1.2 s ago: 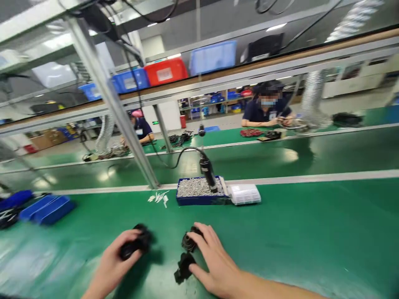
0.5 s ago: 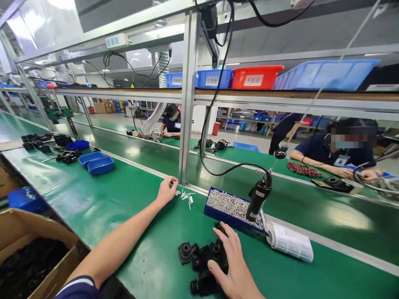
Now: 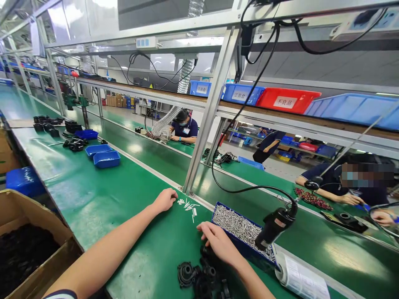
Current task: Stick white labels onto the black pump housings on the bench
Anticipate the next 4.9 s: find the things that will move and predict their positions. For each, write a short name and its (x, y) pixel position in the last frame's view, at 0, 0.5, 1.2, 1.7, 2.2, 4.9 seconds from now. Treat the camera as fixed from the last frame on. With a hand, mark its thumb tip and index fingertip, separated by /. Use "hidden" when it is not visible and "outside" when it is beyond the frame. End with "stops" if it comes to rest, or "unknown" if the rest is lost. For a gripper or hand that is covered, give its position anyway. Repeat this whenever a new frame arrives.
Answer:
thin white pin: (193, 218) (190, 220) (226, 260) (226, 257) (236, 252) (238, 250)
left hand: (179, 197)/(176, 198) (179, 198)/(176, 198) (177, 200)/(176, 205) (198, 227)/(186, 229) (231, 249)/(216, 253) unknown
right hand: (201, 221)/(197, 234) (194, 221)/(191, 223) (223, 258)/(223, 258) (224, 263)/(223, 261) (233, 252)/(228, 261) (238, 251)/(231, 262)

